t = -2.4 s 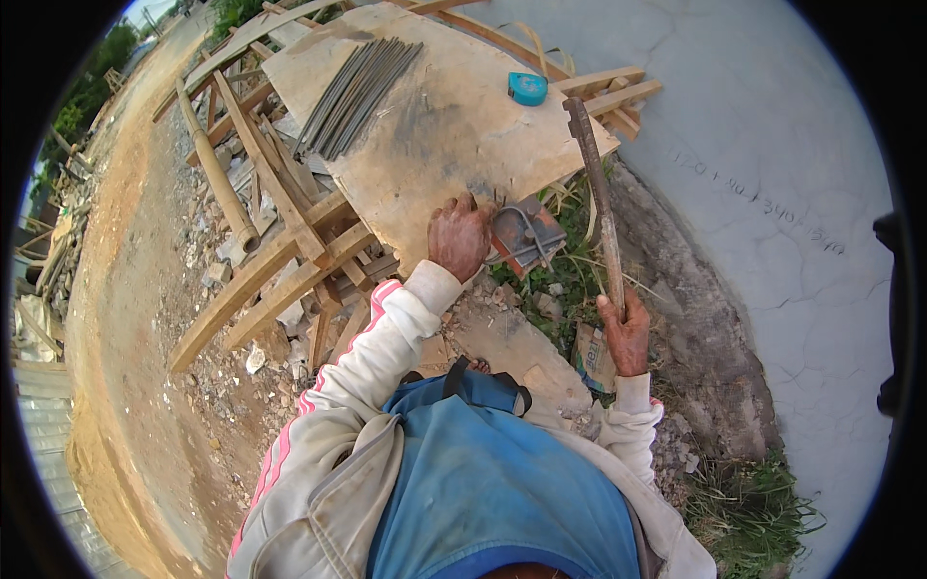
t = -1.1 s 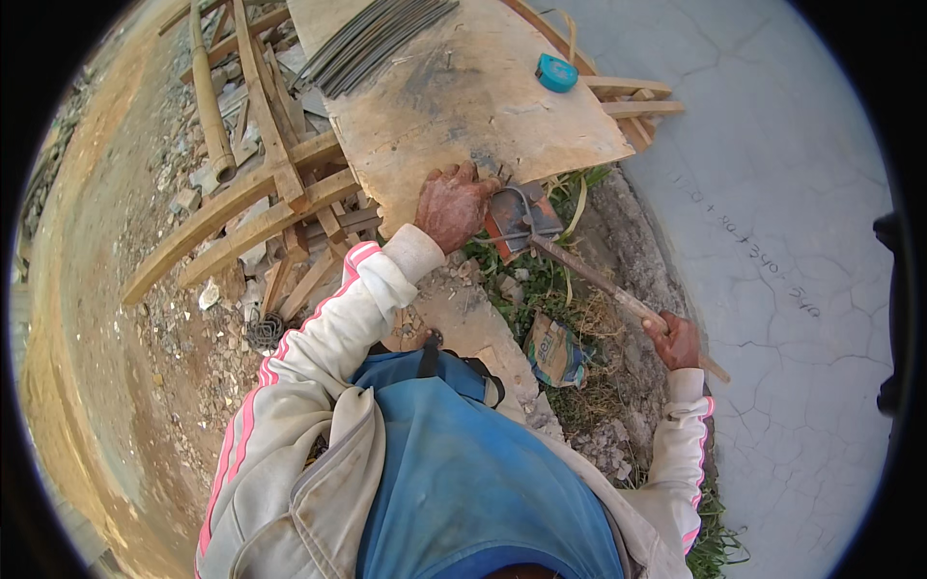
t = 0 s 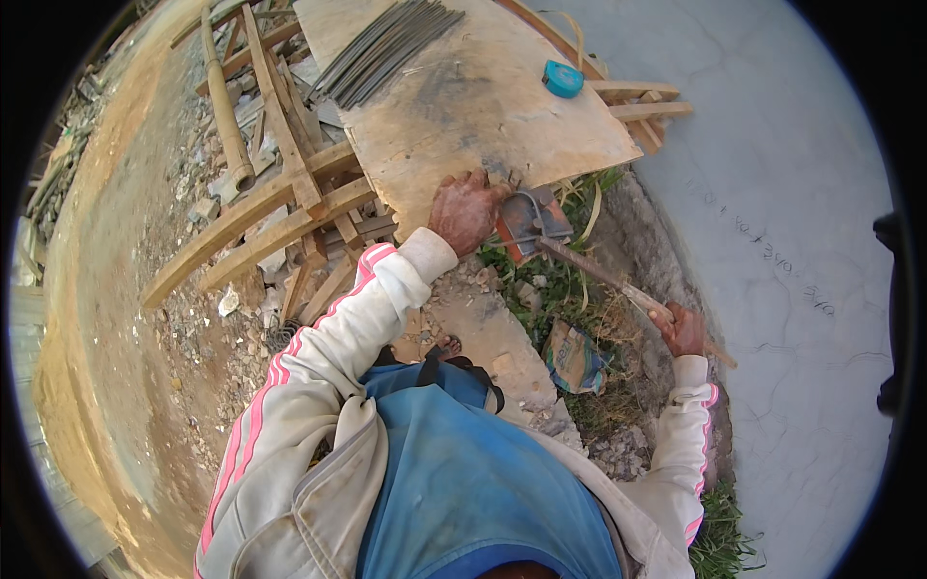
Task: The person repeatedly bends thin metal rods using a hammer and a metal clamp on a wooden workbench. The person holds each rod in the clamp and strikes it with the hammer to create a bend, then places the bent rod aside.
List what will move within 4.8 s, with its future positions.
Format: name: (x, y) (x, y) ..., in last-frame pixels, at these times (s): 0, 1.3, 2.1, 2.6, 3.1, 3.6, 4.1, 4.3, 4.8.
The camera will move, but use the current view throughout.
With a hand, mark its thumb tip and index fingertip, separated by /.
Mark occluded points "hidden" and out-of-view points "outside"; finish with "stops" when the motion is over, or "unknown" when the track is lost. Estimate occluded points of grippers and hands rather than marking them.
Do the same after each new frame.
long rusty metal bending tool: (626, 288) (553, 324) (561, 340) (564, 341) (565, 352) (525, 370) (509, 361) (514, 358) (470, 378)
metal rod bent into a loop: (523, 216) (537, 219) (540, 224) (543, 223) (540, 224) (540, 221) (537, 223) (540, 222) (544, 206)
left hand: (492, 206)/(505, 192) (510, 202)/(518, 192) (517, 203)/(524, 193) (519, 206)/(527, 195) (520, 204)/(527, 194) (519, 210)/(527, 193) (518, 207)/(522, 192) (519, 206)/(524, 193) (516, 194)/(535, 179)
right hand: (648, 312)/(667, 317) (537, 394)/(543, 420) (549, 409)/(555, 436) (553, 411)/(561, 439) (559, 465)/(549, 495) (464, 496)/(452, 523) (440, 487)/(430, 507) (442, 485)/(433, 505) (408, 467)/(405, 485)

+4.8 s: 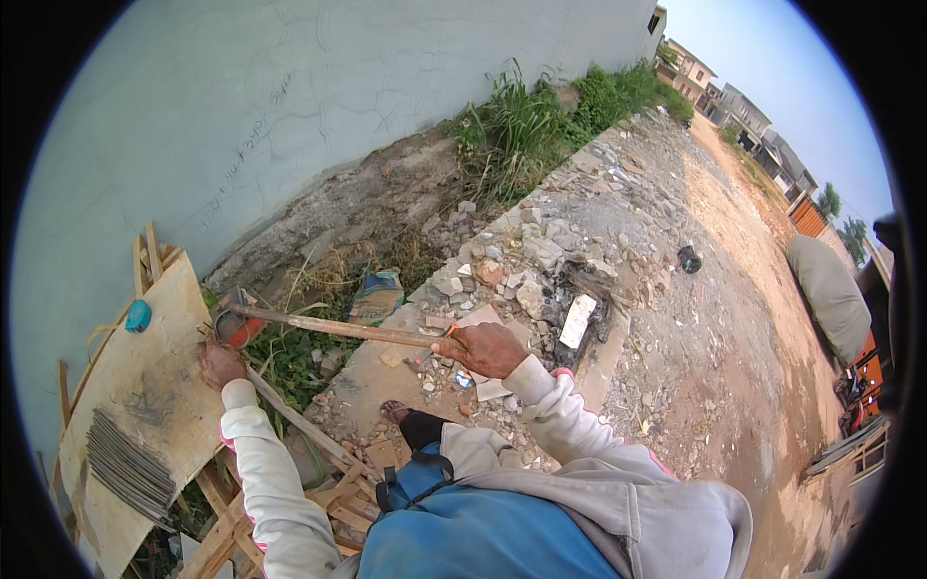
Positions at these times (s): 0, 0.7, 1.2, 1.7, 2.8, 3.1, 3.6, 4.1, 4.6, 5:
long rusty metal bending tool: (343, 329) (322, 304) (305, 183) (261, 242) (270, 221) (269, 218) (266, 213) (268, 220) (275, 218) (280, 254)
left hand: (222, 347)/(210, 334) (223, 349)/(219, 351) (218, 321)/(217, 321) (237, 335)/(231, 337) (223, 357)/(216, 354) (213, 351)/(206, 349) (209, 355)/(203, 354) (210, 357)/(203, 358) (216, 363)/(209, 361) (219, 361)/(211, 358)
right hand: (436, 350)/(468, 355) (439, 323)/(464, 332) (343, 275)/(359, 279) (334, 281)/(335, 281) (336, 275)/(350, 278) (333, 271)/(350, 274) (330, 268)/(347, 271) (335, 274)/(353, 277) (338, 274)/(354, 277) (333, 271)/(345, 269)

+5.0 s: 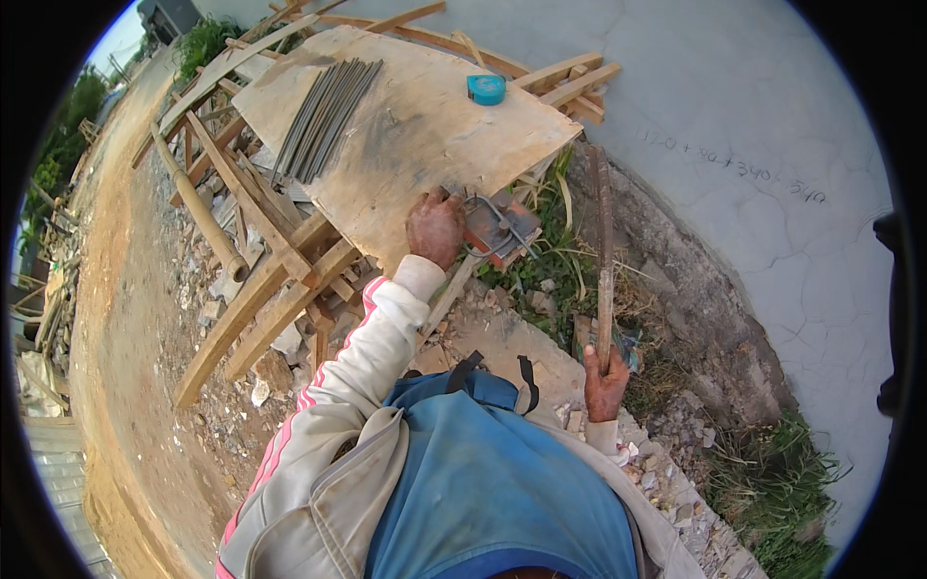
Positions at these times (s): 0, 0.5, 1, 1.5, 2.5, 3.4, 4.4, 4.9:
long rusty metal bending tool: (605, 268) (587, 293) (587, 305) (568, 298) (542, 339) (561, 338) (602, 282) (617, 255)
left hand: (457, 211)/(460, 200) (460, 210)/(461, 199) (452, 217)/(450, 206) (451, 217)/(450, 210) (471, 206)/(464, 206) (478, 205)/(471, 202) (463, 207)/(461, 202) (462, 206)/(460, 200)
right hand: (587, 347)/(594, 358) (590, 366)/(601, 377) (597, 376)/(608, 394) (586, 368)/(594, 382) (547, 419)/(551, 434) (550, 415)/(552, 428) (644, 320)/(658, 329) (649, 269)/(673, 271)

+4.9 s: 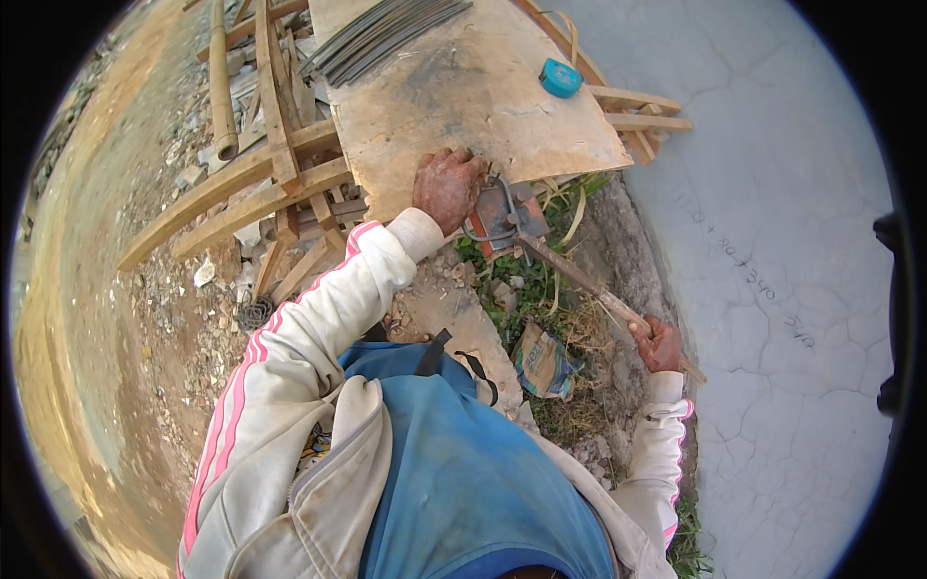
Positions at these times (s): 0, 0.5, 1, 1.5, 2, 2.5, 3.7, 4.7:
long rusty metal bending tool: (603, 295) (605, 290) (602, 289) (591, 301) (593, 303) (565, 343) (550, 365) (493, 375)
metal rod bent into a loop: (490, 210) (488, 210) (488, 211) (489, 208) (492, 209) (500, 210) (523, 218) (517, 224)
left hand: (478, 178)/(480, 171) (477, 180)/(478, 172) (475, 180)/(476, 173) (481, 177)/(478, 170) (484, 176)/(479, 166) (490, 177)/(484, 165) (508, 183)/(508, 177) (513, 187)/(512, 178)
right hand: (627, 324)/(647, 336) (629, 312)/(652, 323) (626, 310)/(650, 320) (616, 327)/(633, 335) (613, 331)/(633, 341) (568, 386)/(580, 399) (533, 421)/(547, 447) (444, 471)/(435, 496)

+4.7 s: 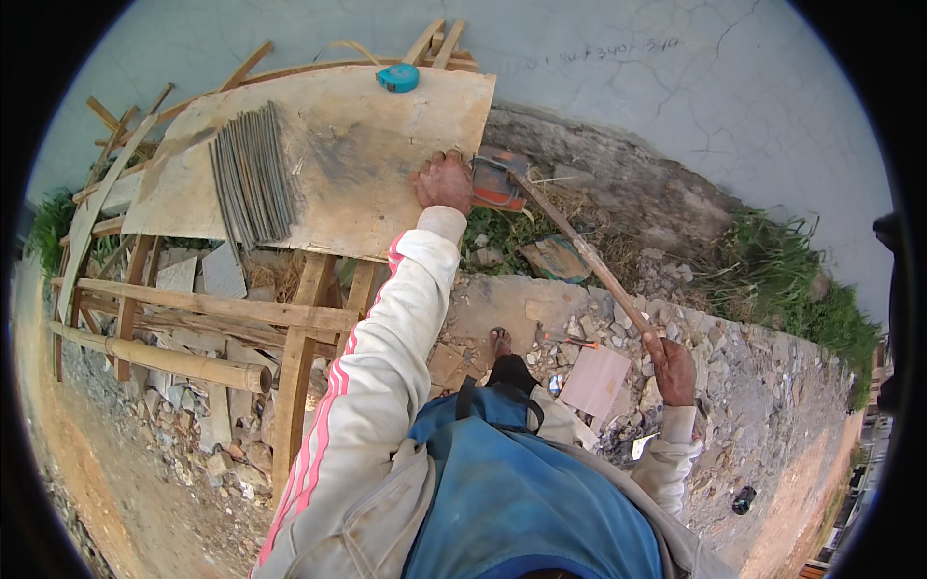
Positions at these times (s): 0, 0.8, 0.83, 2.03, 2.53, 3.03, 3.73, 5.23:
long rusty metal bending tool: (594, 263) (591, 264) (590, 264) (573, 285) (590, 188) (599, 177) (588, 154) (546, 168)
left hand: (464, 165)/(453, 162) (463, 170)/(451, 168) (463, 170)/(452, 168) (465, 171)/(455, 166) (456, 178)/(446, 173) (444, 179)/(444, 180) (448, 171)/(447, 173) (472, 148)/(471, 153)
right hand: (649, 334)/(658, 358) (654, 340)/(662, 364) (654, 343)/(660, 368) (601, 384)/(614, 401) (618, 314)/(621, 326) (585, 239)/(596, 252) (588, 231)/(596, 248) (563, 230)/(574, 247)

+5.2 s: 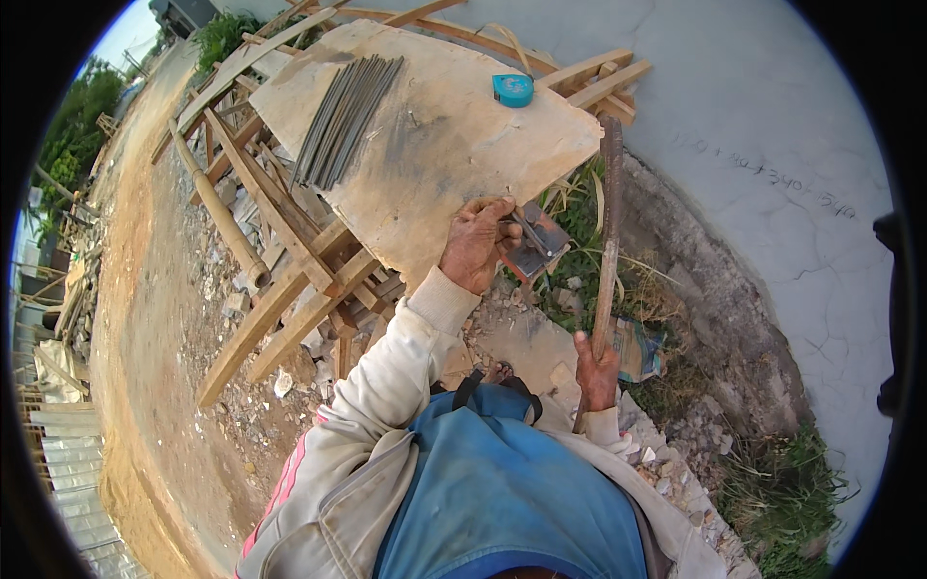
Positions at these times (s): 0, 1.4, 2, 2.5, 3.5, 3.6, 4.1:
long rusty metal bending tool: (608, 261) hidden hidden hidden (648, 355) (634, 366) (639, 362)
metal rod bent into a loop: (527, 234) (390, 393) (337, 426) hidden hidden hidden hidden
left hand: (506, 199)/(507, 203) (366, 379)/(377, 374) (324, 431)/(322, 437) (409, 412)/(409, 408) (345, 149)/(333, 146) (345, 148)/(335, 146) (341, 136)/(343, 144)
right hand: (577, 332)/(580, 354) (566, 400)/(571, 405) (568, 405)/(579, 412) (563, 396)/(570, 407) (624, 350)/(617, 366) (614, 351)/(606, 370) (602, 351)/(634, 351)

